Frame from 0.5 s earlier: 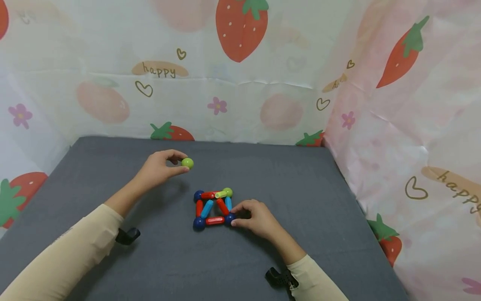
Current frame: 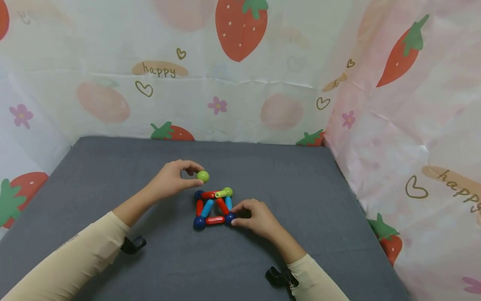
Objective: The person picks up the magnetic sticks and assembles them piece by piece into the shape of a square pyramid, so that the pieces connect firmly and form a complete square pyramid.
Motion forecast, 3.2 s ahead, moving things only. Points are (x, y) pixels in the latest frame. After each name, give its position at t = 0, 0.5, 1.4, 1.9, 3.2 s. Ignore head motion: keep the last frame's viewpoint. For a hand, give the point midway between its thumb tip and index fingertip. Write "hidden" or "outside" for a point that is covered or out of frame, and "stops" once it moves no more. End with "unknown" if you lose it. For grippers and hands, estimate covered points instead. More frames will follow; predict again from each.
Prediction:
lime green magnetic ball: (203, 176) (213, 189) (215, 195) stops
left hand: (204, 177) (213, 188) stops

